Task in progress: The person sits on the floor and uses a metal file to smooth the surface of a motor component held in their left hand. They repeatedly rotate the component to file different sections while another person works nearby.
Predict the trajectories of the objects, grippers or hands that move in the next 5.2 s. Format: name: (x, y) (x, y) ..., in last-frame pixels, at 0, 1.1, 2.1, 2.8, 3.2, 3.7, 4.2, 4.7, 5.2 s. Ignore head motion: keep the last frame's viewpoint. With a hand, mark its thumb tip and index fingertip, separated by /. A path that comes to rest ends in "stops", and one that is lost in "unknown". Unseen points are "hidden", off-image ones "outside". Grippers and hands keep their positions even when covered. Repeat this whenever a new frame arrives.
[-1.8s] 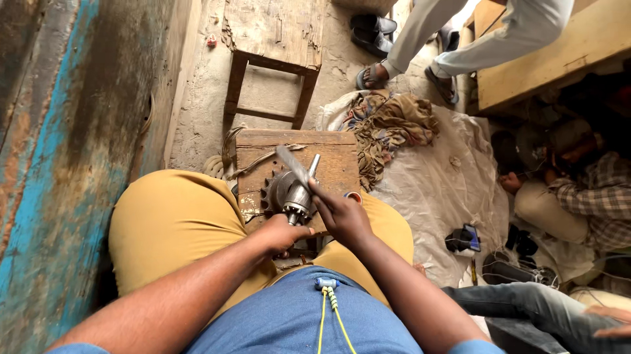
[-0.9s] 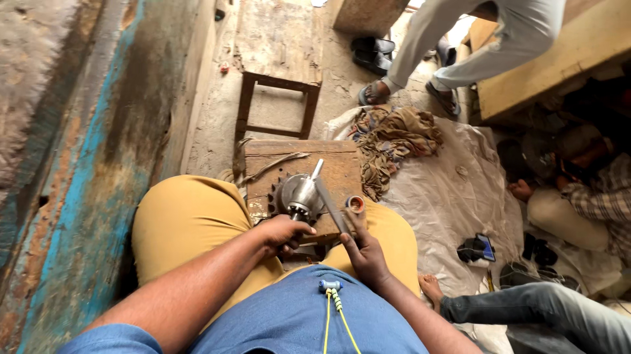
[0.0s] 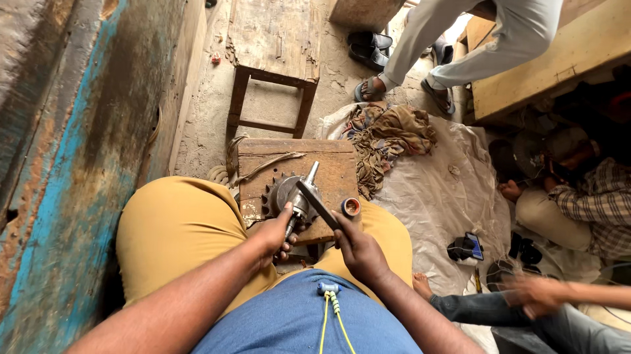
flat metal file: (318, 206) (302, 192) (296, 165) (332, 163) (357, 168) (315, 204) (299, 196) (297, 191) (294, 181)
steel motor rotor with shaft: (301, 199) (301, 200) (298, 198) (323, 182) (350, 176) (307, 200) (296, 207) (282, 202) (273, 198)
left hand: (289, 205)/(304, 232) (292, 205)/(298, 232) (292, 202)/(297, 228) (327, 197)/(319, 202) (350, 174)/(343, 196) (303, 205)/(309, 226) (294, 213)/(299, 230) (274, 210)/(277, 227) (264, 206)/(268, 220)
right hand: (338, 236)/(336, 213) (318, 212)/(312, 188) (314, 193)/(312, 170) (343, 195)/(338, 182) (300, 191)/(295, 171) (324, 228)/(320, 202) (311, 214)/(306, 187) (309, 218)/(303, 191) (305, 214)/(300, 185)

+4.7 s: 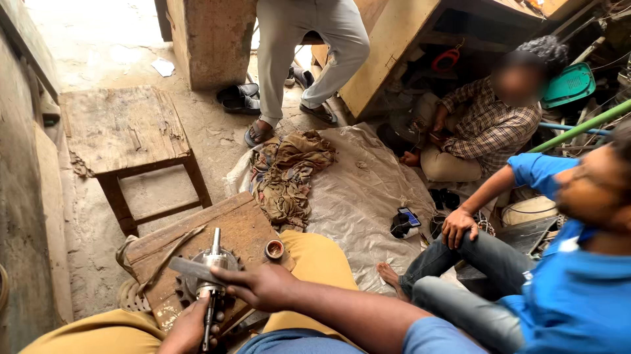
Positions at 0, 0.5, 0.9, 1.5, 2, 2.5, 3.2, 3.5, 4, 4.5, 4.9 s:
flat metal file: (202, 272) (193, 265) (182, 253) (197, 259) (191, 252) (189, 251) (190, 245) (217, 273) (209, 269) (194, 261) (187, 248)
steel motor rotor with shaft: (211, 278) (201, 279) (193, 278) (191, 280) (193, 278) (192, 278) (199, 274) (204, 275) stops
left hand: (205, 292)/(218, 305) (194, 293)/(207, 303) (185, 293)/(194, 298) (183, 294)/(194, 299) (183, 293)/(195, 299) (183, 293)/(195, 297) (191, 292)/(204, 298) (195, 292)/(208, 301) (197, 289)/(211, 299) (201, 288)/(215, 297) (204, 285)/(220, 296)
right hand: (228, 292)/(210, 269) (221, 290)/(204, 265) (210, 279)/(195, 254) (223, 288)/(209, 260) (219, 283)/(204, 256) (218, 280)/(204, 253) (219, 272)/(203, 246) (240, 297)/(223, 269) (237, 294)/(221, 266) (223, 283)/(207, 258) (214, 274)/(201, 250)

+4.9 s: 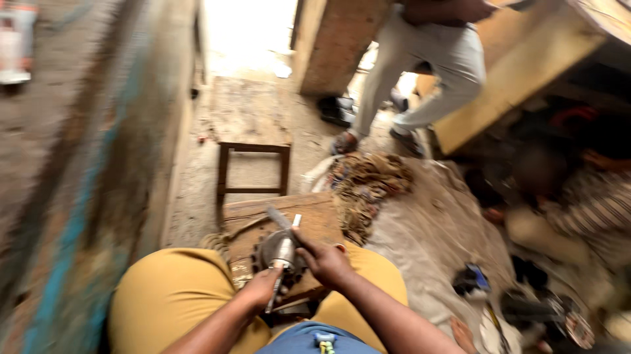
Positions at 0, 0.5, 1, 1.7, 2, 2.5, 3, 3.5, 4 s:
flat metal file: (285, 225) (291, 236) (320, 274) (349, 270) stops
left hand: (280, 264)/(288, 279) (285, 261)/(291, 278) (280, 251)/(287, 270) (282, 269)/(264, 242) (298, 291)/(287, 242) (310, 292)/(293, 235) (314, 271)/(297, 227) (317, 256)/(300, 211) (317, 246)/(297, 210)
right hand: (300, 255)/(295, 231) (307, 265)/(304, 240) (334, 299)/(330, 271) (347, 298)/(354, 268) stops

